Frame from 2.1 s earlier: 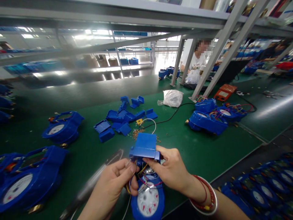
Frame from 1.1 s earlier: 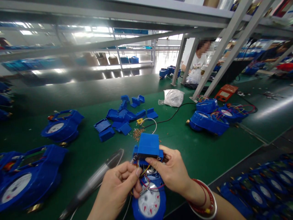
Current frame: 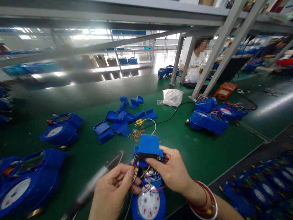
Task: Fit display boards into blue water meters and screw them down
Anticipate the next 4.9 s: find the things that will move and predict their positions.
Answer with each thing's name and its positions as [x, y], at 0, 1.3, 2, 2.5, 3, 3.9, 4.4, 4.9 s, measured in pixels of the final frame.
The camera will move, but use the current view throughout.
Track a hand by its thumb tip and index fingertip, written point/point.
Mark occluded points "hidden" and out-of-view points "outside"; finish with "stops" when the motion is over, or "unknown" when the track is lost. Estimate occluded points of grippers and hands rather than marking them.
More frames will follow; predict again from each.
LCD display board in blue plastic holder: [149, 149] [149, 148] [143, 153] [140, 157] [143, 157] [145, 161] [146, 156] [146, 159]
left hand: [136, 167]/[137, 177] [142, 167]/[143, 180] [135, 164]/[134, 139] [133, 168]/[132, 151] [138, 170]/[140, 147] [132, 170]/[140, 170] unknown
right hand: [146, 161]/[144, 157] [147, 159]/[145, 156] [140, 161]/[137, 154] [144, 164]/[141, 136] [141, 163]/[150, 127] [142, 158]/[143, 146] [149, 154]/[145, 144] [153, 161]/[145, 148]

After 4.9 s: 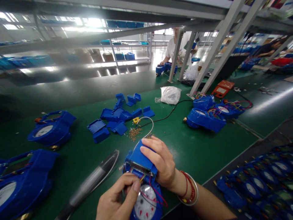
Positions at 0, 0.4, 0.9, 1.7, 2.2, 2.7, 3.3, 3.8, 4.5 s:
LCD display board in blue plastic holder: [142, 160] [142, 162] [143, 162] [144, 163] [144, 164] [144, 163] [143, 163] [140, 166] [140, 165]
left hand: [139, 185]/[139, 189] [140, 187]/[140, 192] [138, 187]/[141, 188] [135, 193]/[138, 185] [140, 186]/[140, 188] [141, 183]/[140, 189] [143, 184]/[141, 192] [140, 182]/[136, 186] [137, 178]/[144, 177]
right hand: [150, 163]/[141, 150] [148, 163]/[139, 154] [149, 164]/[143, 152] [151, 164]/[143, 154] [150, 165]/[143, 155] [150, 165]/[142, 155] [151, 164]/[143, 152] [149, 160]/[140, 150] [143, 155]/[139, 148]

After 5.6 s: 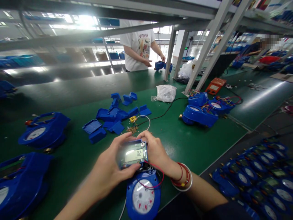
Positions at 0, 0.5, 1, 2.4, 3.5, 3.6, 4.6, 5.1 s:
LCD display board in blue plastic holder: [134, 155] [130, 154] [133, 157] [133, 158] [132, 163] [133, 162] [129, 162] [132, 165]
left hand: [137, 161]/[132, 135] [132, 160]/[133, 141] [136, 170]/[137, 141] [130, 169]/[138, 167] [137, 169]/[125, 138] [139, 170]/[127, 139] [135, 167]/[128, 147] [138, 171]/[132, 151]
right hand: [137, 149]/[137, 142] [138, 177]/[132, 140] [137, 174]/[134, 141] [137, 173]/[133, 144] [135, 176]/[134, 141] [135, 177]/[136, 140] [147, 164]/[145, 140] [149, 173]/[150, 175]

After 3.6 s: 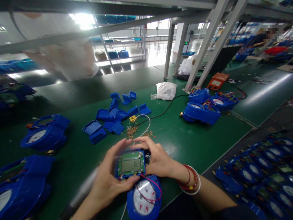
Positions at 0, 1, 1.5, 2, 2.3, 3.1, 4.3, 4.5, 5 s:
LCD display board in blue plastic holder: [131, 164] [127, 164] [130, 167] [129, 163] [128, 163] [133, 160] [137, 164] stops
left hand: [138, 172]/[125, 140] [134, 169]/[125, 149] [137, 173]/[130, 152] [134, 169]/[128, 147] [133, 169]/[127, 149] [137, 165]/[133, 145] [142, 167]/[134, 149] [142, 168]/[136, 150] unknown
right hand: [134, 179]/[134, 141] [146, 166]/[143, 141] [147, 176]/[149, 177] [148, 168]/[149, 169] [144, 167]/[148, 166] [149, 159]/[143, 163] [143, 170]/[149, 176] [145, 167]/[149, 169] [145, 168]/[142, 166]

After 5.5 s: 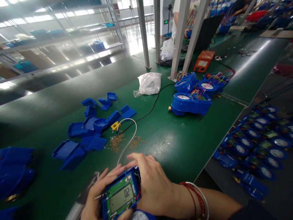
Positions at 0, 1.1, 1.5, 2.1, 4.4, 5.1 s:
LCD display board in blue plastic holder: [120, 197] [123, 195] [123, 195] [125, 194] [127, 188] [124, 189]
left hand: [128, 201]/[116, 177] [130, 198]/[121, 174] [130, 197]/[120, 176] [132, 196]/[122, 174] [136, 200]/[126, 171] [131, 208]/[123, 170]
right hand: [128, 198]/[127, 160] [132, 191]/[127, 169] [135, 201]/[130, 164] outside/[141, 184] [136, 207]/[128, 163] [138, 201]/[125, 167]

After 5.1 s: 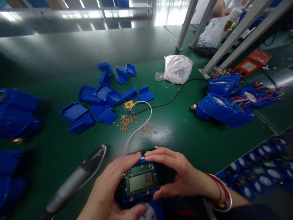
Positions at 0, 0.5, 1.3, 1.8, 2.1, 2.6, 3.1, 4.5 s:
LCD display board in blue plastic holder: [140, 181] [140, 184] [138, 186] [143, 184] [146, 181] [144, 182] [144, 180] [140, 182]
left hand: [143, 202]/[140, 160] [142, 189]/[141, 162] [142, 191]/[138, 164] [147, 191]/[145, 163] [148, 192]/[145, 163] [151, 191]/[146, 162] [149, 190]/[147, 160] [139, 193]/[139, 159]
right hand: [154, 200]/[146, 160] [151, 206]/[148, 163] [147, 182]/[141, 161] [149, 176]/[144, 157] [160, 193]/[154, 151] outside/[161, 179] [163, 201]/[160, 176] [151, 218]/[143, 163]

